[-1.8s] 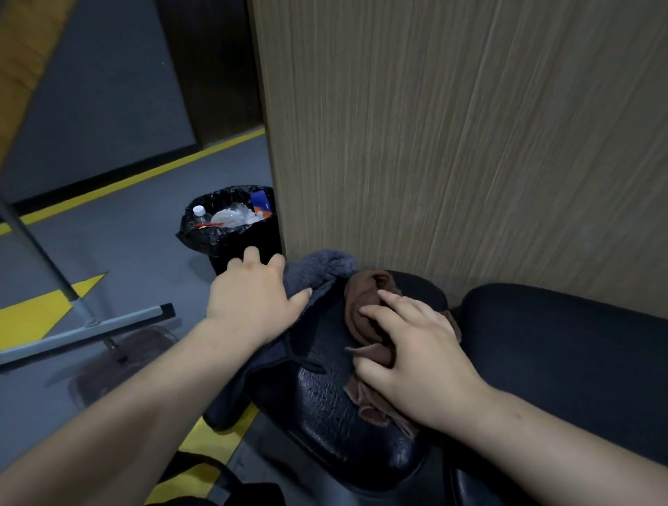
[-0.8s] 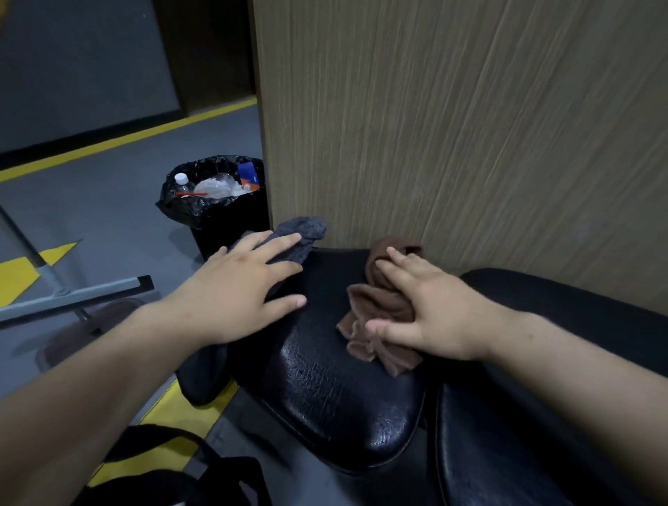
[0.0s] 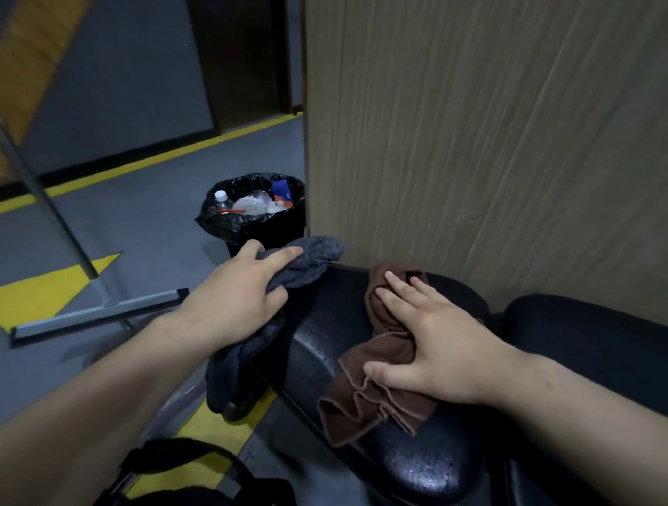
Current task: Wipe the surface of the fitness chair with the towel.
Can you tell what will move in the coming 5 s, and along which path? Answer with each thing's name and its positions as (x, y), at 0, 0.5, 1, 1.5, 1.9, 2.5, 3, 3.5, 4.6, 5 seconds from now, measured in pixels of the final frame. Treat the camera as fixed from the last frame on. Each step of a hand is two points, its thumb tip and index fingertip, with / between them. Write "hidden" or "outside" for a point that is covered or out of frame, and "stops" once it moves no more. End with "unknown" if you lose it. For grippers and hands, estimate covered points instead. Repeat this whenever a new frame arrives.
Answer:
dark grey towel: (277, 282) (194, 244) (210, 253) (280, 263) (329, 269) (346, 279) (374, 344) (371, 321) (379, 298) (362, 303)
brown towel: (383, 355) (263, 297) (292, 295) (423, 300) (486, 324) (479, 407) (443, 418) (390, 407) (421, 446) (407, 444)
left hand: (287, 281)/(300, 237) (196, 232)/(209, 195) (209, 241)/(224, 201) (281, 259)/(298, 223) (326, 266)/(340, 233) (351, 280)/(361, 242) (409, 271)/(411, 243) (368, 334)/(375, 302) (387, 481)/(382, 391) (368, 465)/(396, 399)
right hand: (366, 370)/(373, 281) (228, 308)/(273, 255) (292, 287)/(279, 261) (422, 304)/(393, 273) (481, 337)/(454, 282) (480, 475)/(468, 349) outside/(452, 406) (373, 485)/(376, 416) (412, 325)/(395, 298) (354, 309)/(342, 285)

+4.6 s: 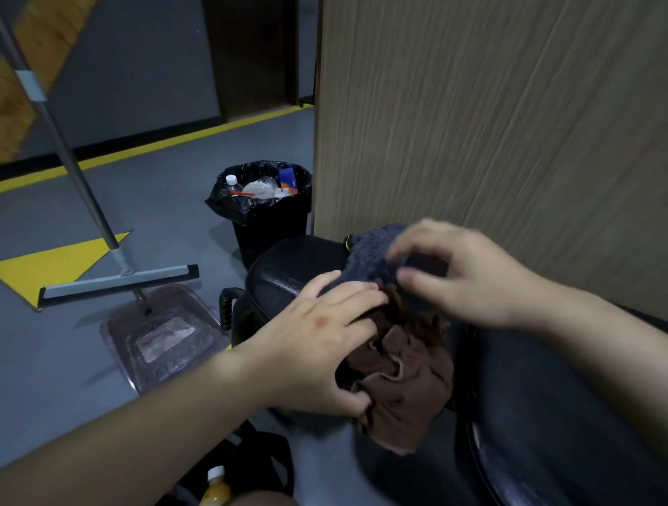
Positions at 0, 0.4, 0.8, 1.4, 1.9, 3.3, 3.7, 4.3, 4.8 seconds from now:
dark grey towel: (371, 256) (357, 267) (369, 271) (400, 320) (403, 321) (402, 326) (402, 321) (405, 318) (408, 313)
brown towel: (399, 373) (386, 372) (310, 319) (315, 308) (303, 318) (279, 316) (252, 271) (286, 248) (323, 236)
left hand: (370, 397)/(370, 335) (356, 387)/(380, 336) (284, 313)/(278, 293) (315, 277)/(307, 257) (274, 350)/(344, 273) (271, 336)/(291, 279) (242, 284)/(266, 240) (302, 232)/(310, 222) (350, 244)/(346, 240)
right hand: (396, 276)/(384, 258) (350, 272)/(341, 254) (374, 287)/(364, 263) (409, 350)/(388, 314) (409, 348)/(388, 312) (406, 344)/(389, 314) (404, 342)/(388, 312) (404, 339)/(388, 310) (402, 342)/(388, 279)

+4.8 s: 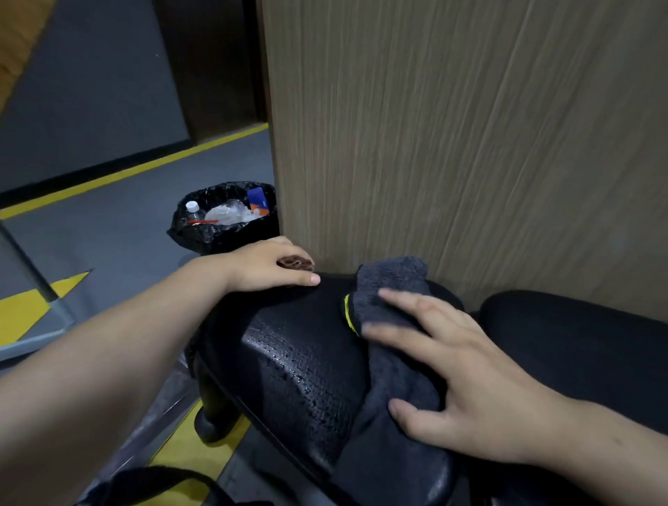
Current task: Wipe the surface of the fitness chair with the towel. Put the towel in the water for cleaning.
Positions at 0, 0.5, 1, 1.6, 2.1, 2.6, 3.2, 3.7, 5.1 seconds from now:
dark grey towel: (395, 370) (398, 341) (440, 365) (444, 394) (550, 393) outside outside outside outside
brown towel: (293, 264) (300, 274) (326, 299) (385, 355) (450, 396) outside outside stops
left hand: (320, 276)/(318, 268) (340, 282)/(359, 273) (389, 330)/(391, 307) (403, 383)/(402, 319) (450, 404)/(453, 349) outside outside outside outside
right hand: (392, 408)/(366, 324) (395, 355)/(380, 275) (441, 389)/(423, 294) (414, 365)/(482, 301) (587, 444)/(521, 329) outside outside outside unknown

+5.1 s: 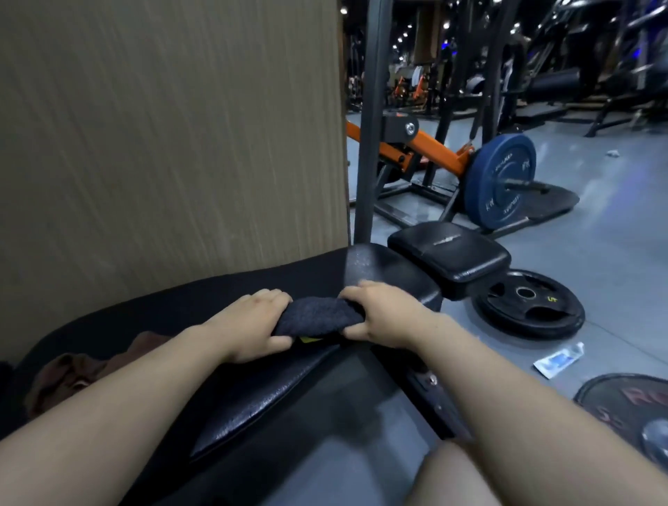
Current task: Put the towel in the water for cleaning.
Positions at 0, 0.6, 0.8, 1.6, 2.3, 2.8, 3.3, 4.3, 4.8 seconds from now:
dark grey towel: (318, 316) (540, 443) (549, 502) outside outside outside outside (495, 497) hidden
left hand: (297, 335)/(295, 309) (490, 439)/(489, 407) (504, 485)/(499, 459) outside/(491, 482) outside/(482, 480) outside/(471, 478) outside/(481, 483) (488, 482)/(487, 436) (403, 349)/(404, 294)
right hand: (341, 330)/(338, 300) (569, 484)/(565, 443) outside outside outside outside outside (508, 504)/(522, 457) (458, 361)/(455, 292)

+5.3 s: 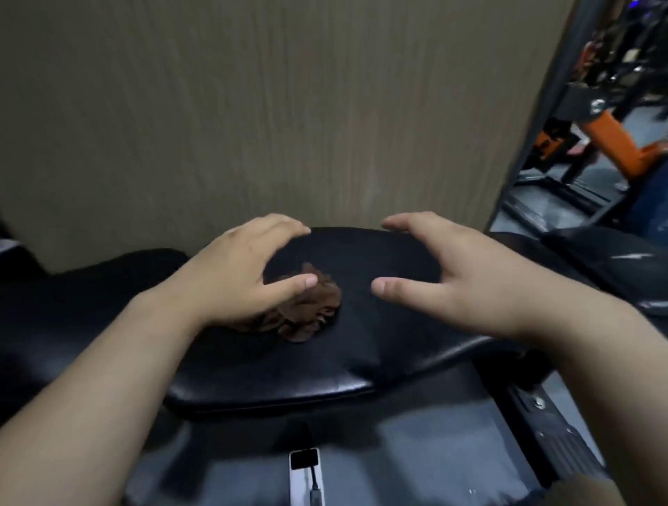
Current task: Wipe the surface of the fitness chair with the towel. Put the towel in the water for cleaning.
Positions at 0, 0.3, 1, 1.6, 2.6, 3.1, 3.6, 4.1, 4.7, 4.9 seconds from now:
brown towel: (297, 310) (297, 310) (288, 306) (313, 317) (341, 312) (336, 316) (389, 316) outside outside outside
left hand: (315, 276)/(311, 231) (223, 303)/(227, 252) (267, 312)/(273, 275) (297, 318)/(300, 292) (327, 340)/(326, 272) (320, 327)/(315, 296) (374, 336)/(381, 294) outside outside outside
right hand: (378, 282)/(378, 212) (286, 319)/(293, 244) (276, 314)/(286, 275) (315, 319)/(326, 294) (356, 334)/(353, 251) (351, 333)/(350, 285) (420, 340)/(423, 303) outside outside outside

